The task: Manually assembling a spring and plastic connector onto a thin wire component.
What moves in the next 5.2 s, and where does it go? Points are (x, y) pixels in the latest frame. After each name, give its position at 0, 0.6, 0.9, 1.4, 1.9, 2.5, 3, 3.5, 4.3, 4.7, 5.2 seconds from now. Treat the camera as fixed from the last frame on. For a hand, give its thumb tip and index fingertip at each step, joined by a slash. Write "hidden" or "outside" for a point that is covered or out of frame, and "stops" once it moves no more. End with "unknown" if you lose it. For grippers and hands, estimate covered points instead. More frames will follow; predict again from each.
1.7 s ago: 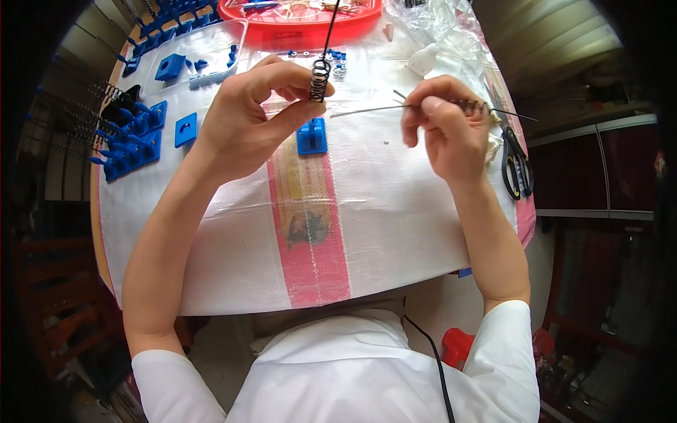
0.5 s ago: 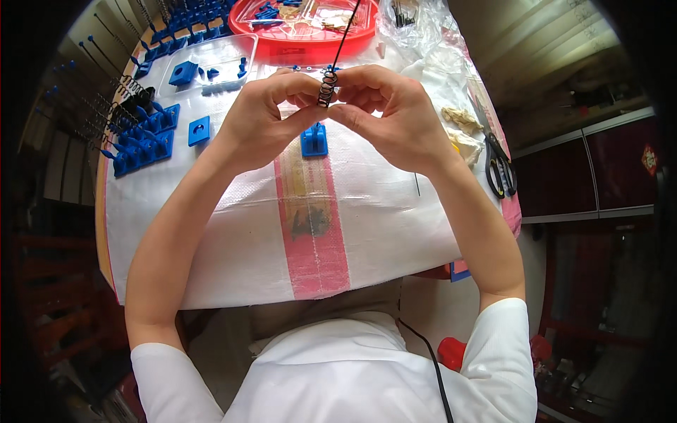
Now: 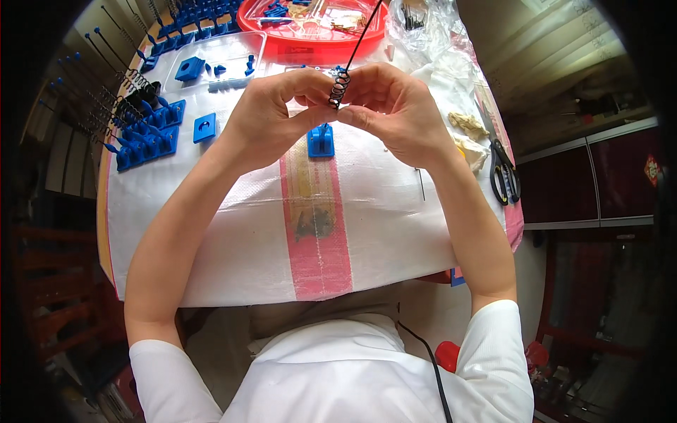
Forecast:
black spring antenna with blue connector and base: (340, 90) (345, 91) (357, 84) (401, 76) (407, 85) (394, 121) (389, 123) (386, 118) (390, 113) stops
left hand: (333, 112)/(339, 93) (332, 114)/(341, 94) (333, 108)/(340, 78) (302, 89)/(322, 85) (334, 127)/(340, 122) (335, 153)/(342, 145) (336, 154)/(343, 155) (332, 156)/(340, 160) stops
right hand: (341, 110)/(342, 82) (327, 118)/(332, 97) (337, 115)/(340, 103) (366, 97)/(367, 85) (374, 105)/(371, 93) (364, 144)/(364, 123) (360, 150)/(357, 136) (355, 150)/(351, 137) stops

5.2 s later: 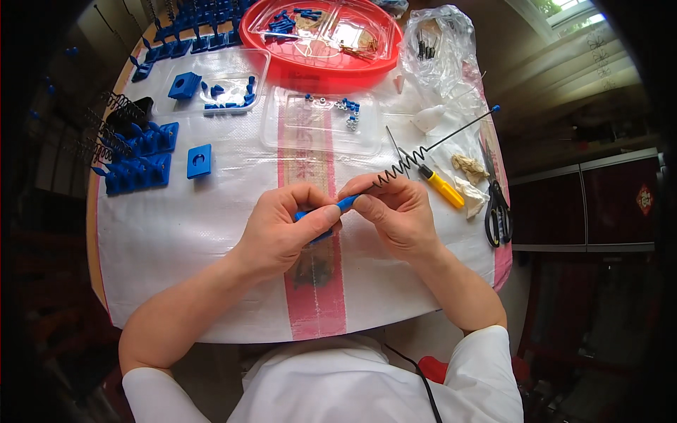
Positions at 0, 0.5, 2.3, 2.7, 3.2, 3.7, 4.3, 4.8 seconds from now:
black spring antenna with blue connector and base: (400, 168) (399, 168) (404, 179) (406, 187) (406, 193) (409, 199) (409, 202) (402, 167)
left hand: (336, 211)/(338, 213) (336, 210)/(338, 212) (335, 214)/(335, 210) (330, 216)/(334, 206) (333, 216)/(329, 205) (329, 217)/(332, 207) (329, 213)/(328, 202) (333, 217)/(336, 209)
right hand: (359, 202)/(352, 188) (358, 202)/(352, 188) (354, 213)/(351, 195) (352, 216)/(351, 195) (351, 215)/(352, 196) (349, 221)/(351, 201) (350, 220)/(354, 193) (357, 219)/(354, 177)

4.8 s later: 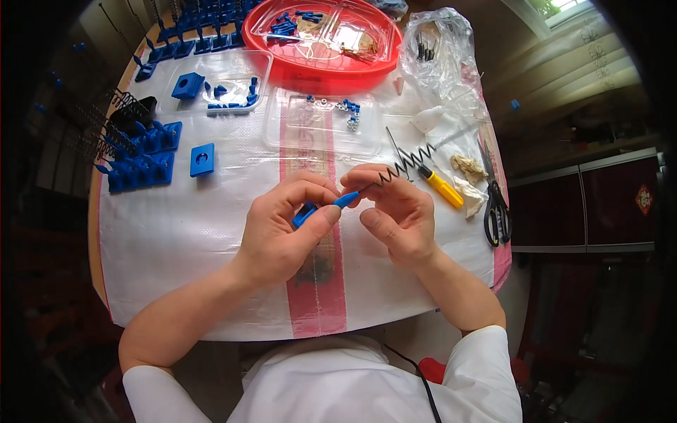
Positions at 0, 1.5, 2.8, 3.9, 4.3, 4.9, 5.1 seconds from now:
black spring antenna with blue connector and base: (402, 166) (378, 153) (384, 153) (386, 162) stops
left hand: (334, 214)/(337, 207) (336, 212)/(350, 220) (335, 210)/(341, 214) stops
right hand: (358, 217)/(355, 176) (360, 195)/(347, 189) (355, 200)/(344, 189) (357, 202)/(347, 190) (357, 201)/(347, 189) (353, 206)/(344, 196) (355, 206)/(347, 196)

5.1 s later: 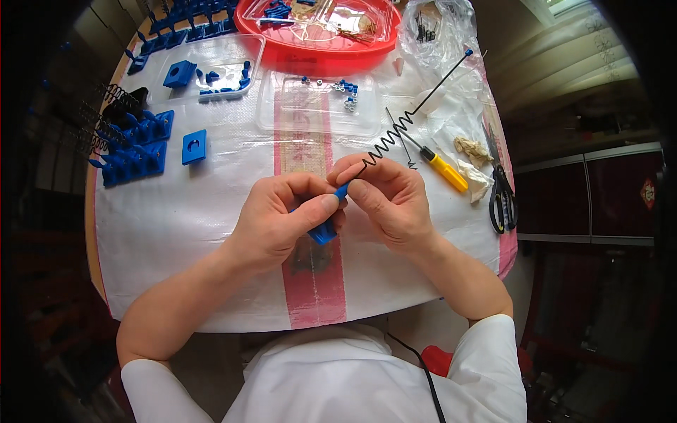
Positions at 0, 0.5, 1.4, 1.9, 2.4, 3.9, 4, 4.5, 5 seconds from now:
black spring antenna with blue connector and base: (388, 141) (392, 144) (342, 152) (351, 143) (338, 109) (328, 99) (331, 99) (333, 101) (329, 108)
left hand: (332, 198)/(341, 201) (335, 201)/(342, 201) (339, 203)/(343, 189) (328, 184)/(329, 169) (302, 149)/(299, 112) (321, 121)/(326, 108) (322, 119)/(329, 105) (327, 123)/(340, 104) (326, 131)/(338, 119)
right hand: (352, 189)/(343, 179) (357, 187)/(351, 175) (346, 189)/(339, 170) (344, 171)/(338, 158) (328, 136)/(322, 127) (334, 97)/(337, 74) (335, 96)/(338, 72) (338, 101)/(338, 75) (486, 82)/(492, 67)

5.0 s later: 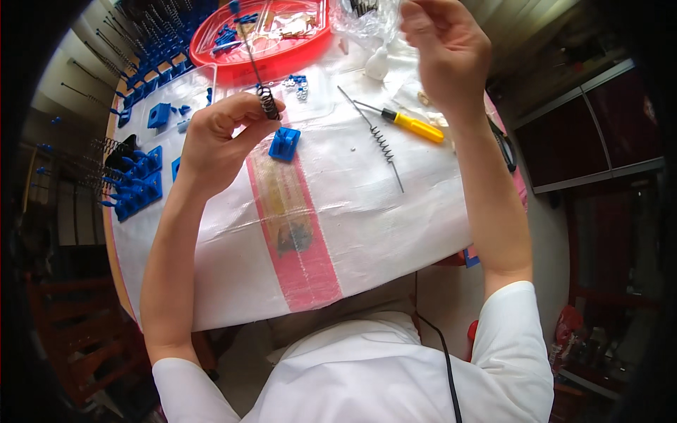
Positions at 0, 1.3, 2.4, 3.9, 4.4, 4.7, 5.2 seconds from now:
small white glue bottle: (377, 66) (418, 130) (395, 133) stops
right hand: (395, 22)/(399, 7) (418, 144)/(417, 136) (400, 144)/(402, 138) (391, 142)/(396, 139) (393, 142)/(396, 138) unknown

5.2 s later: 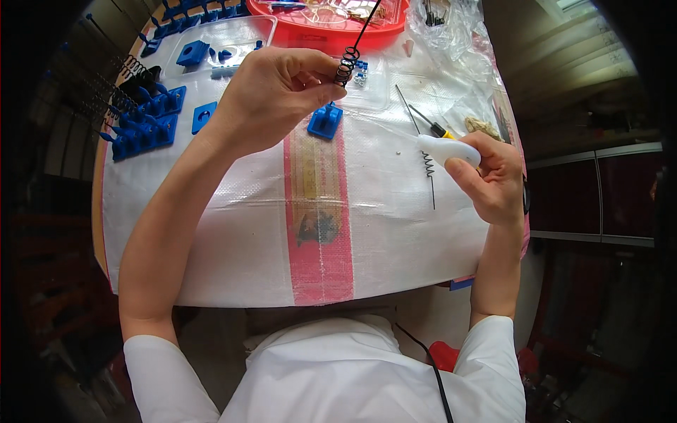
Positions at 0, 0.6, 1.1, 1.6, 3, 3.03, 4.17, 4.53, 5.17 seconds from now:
black spring antenna with blue connector and base: (347, 67) (346, 66) (320, 137) (350, 60) (352, 80) stops
bare black coiled wire: (427, 162) (427, 162) (427, 162) (427, 162) (420, 162) (415, 164) (481, 153) (499, 149) (478, 138)
small white glue bottle: (451, 152) (514, 134) (497, 97) (449, 78) (431, 85) stops
left hand: (338, 93)/(349, 79) (336, 92)/(345, 77) (341, 83)/(347, 75) (333, 85)/(340, 72) (341, 104)/(352, 89) stops
right hand: (450, 160)/(450, 158) (516, 141)/(508, 133) (497, 110)/(492, 102) (439, 83)/(443, 78) (428, 143)/(421, 139) (427, 143)/(421, 139) (442, 146)/(429, 138) (481, 160)/(489, 113) (468, 135)/(445, 125)

